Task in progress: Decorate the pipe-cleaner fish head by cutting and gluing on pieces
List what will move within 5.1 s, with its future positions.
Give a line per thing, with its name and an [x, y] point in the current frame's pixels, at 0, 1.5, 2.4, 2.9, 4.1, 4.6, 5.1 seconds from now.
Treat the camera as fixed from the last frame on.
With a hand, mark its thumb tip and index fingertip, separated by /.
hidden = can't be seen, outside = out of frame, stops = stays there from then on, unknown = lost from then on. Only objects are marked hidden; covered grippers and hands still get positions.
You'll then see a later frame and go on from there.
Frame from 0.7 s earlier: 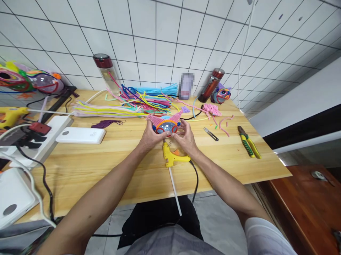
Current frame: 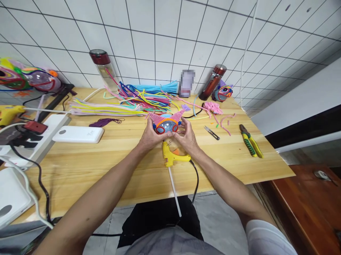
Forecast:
left hand: [173, 134]/[158, 113] [162, 124]/[159, 113] [147, 124]/[148, 121] [146, 123]/[147, 121] unknown
right hand: [169, 132]/[179, 116] [173, 132]/[180, 119] [192, 128]/[192, 129] [188, 124]/[184, 123] [184, 127]/[187, 121] [182, 128]/[184, 124] [191, 122]/[190, 129]

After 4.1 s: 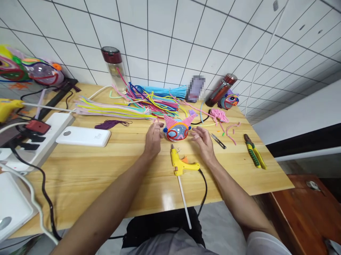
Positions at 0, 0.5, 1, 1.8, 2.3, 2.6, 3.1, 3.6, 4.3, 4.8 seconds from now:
pale yellow pipe cleaner: [205, 125] [205, 125] [205, 125] [205, 125] [205, 125] [205, 125] [205, 125] [205, 125] [203, 125] [204, 114]
right hand: [194, 135]/[196, 129] [192, 137]/[193, 132] [201, 131]/[199, 138] [274, 128]/[276, 124] [231, 140]/[232, 142] [233, 141]/[234, 144] [239, 137]/[235, 136] [227, 123]/[222, 121] [208, 127]/[204, 127] [213, 118]/[210, 120]

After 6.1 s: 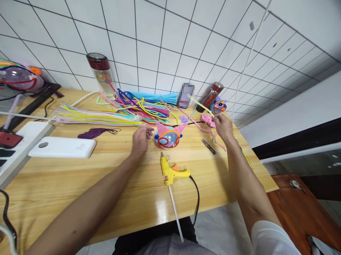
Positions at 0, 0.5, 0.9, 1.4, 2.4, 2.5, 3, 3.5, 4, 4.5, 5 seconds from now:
pale yellow pipe cleaner: [204, 107] [218, 115] [189, 163] [195, 168] [198, 172] [198, 173] [196, 174] [200, 182] [195, 172] stops
left hand: [145, 122]/[153, 130] [138, 117]/[145, 125] [199, 160]/[196, 161] [197, 156]/[197, 161] [208, 177]/[200, 182] [204, 170]/[195, 178] [203, 168]/[190, 171] [203, 170]/[190, 170] [200, 167]/[190, 169] [197, 162]/[190, 169] [194, 159]/[191, 168]
right hand: [214, 118]/[212, 120] [221, 142]/[219, 143] [209, 178]/[203, 180] [206, 179]/[204, 172] [202, 186]/[200, 198] [200, 185]/[199, 199] [197, 183]/[192, 192] [197, 178]/[190, 185] [197, 179]/[194, 187] [198, 180]/[191, 183] [197, 179]/[191, 185]

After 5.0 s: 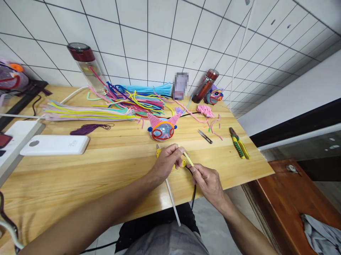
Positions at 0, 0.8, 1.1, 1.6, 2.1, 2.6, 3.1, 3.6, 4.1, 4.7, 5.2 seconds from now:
pale yellow pipe cleaner: [189, 160] [190, 160] [196, 174] [193, 177] [184, 186] [184, 184] [186, 184] [185, 178] [191, 171] [179, 123] [171, 120]
left hand: [188, 148]/[186, 157] [190, 151]/[188, 159] [192, 153]/[187, 160] [191, 153]/[191, 152] [191, 152]/[190, 157] [192, 158]/[191, 158] [198, 163]/[194, 166] [195, 158]/[190, 165] [193, 153]/[188, 157] [149, 116]/[153, 124] [142, 119]/[147, 117]
right hand: [192, 167]/[188, 174] [192, 167]/[187, 172] [200, 153]/[196, 153] [223, 139]/[225, 136] [235, 145]/[242, 144] [235, 144]/[241, 142] [194, 156]/[193, 158] [189, 151]/[187, 152] [186, 159]/[188, 148] [190, 124]/[187, 124] [171, 117]/[170, 120]

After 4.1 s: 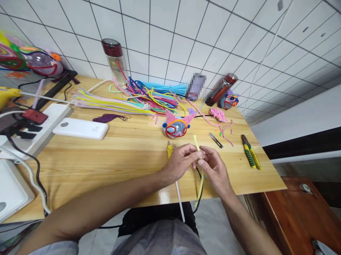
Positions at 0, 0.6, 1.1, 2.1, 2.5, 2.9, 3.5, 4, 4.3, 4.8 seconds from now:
pale yellow pipe cleaner: [202, 170] [195, 122] [186, 119] [182, 119] [181, 119] [181, 120] [177, 121] [178, 122] [182, 121] [184, 122]
left hand: [206, 153]/[199, 156] [169, 111]/[170, 120] [159, 114]/[162, 114] [168, 123]/[168, 117] [168, 123]/[169, 117] [170, 124]/[169, 117] [169, 123]/[169, 117] [171, 124]/[171, 117] stops
right hand: [199, 158]/[199, 148] [206, 124]/[203, 124] [187, 116]/[185, 118] [187, 117]/[182, 118] [186, 117]/[181, 119] [185, 118]/[182, 121] [183, 120]/[180, 121] [184, 120]/[180, 122] [188, 120]/[184, 121] [190, 122]/[187, 123]

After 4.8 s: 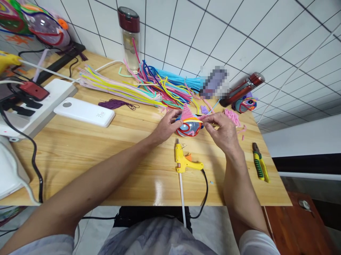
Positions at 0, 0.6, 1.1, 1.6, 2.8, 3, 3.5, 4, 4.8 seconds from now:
right hand: [205, 122]/[201, 123] [206, 126]/[201, 126] [204, 128]/[199, 127] [203, 130]/[197, 126] [204, 130]/[199, 127] [204, 130]/[199, 128] [207, 129]/[201, 125] [210, 128]/[203, 126] [206, 128]/[200, 128]

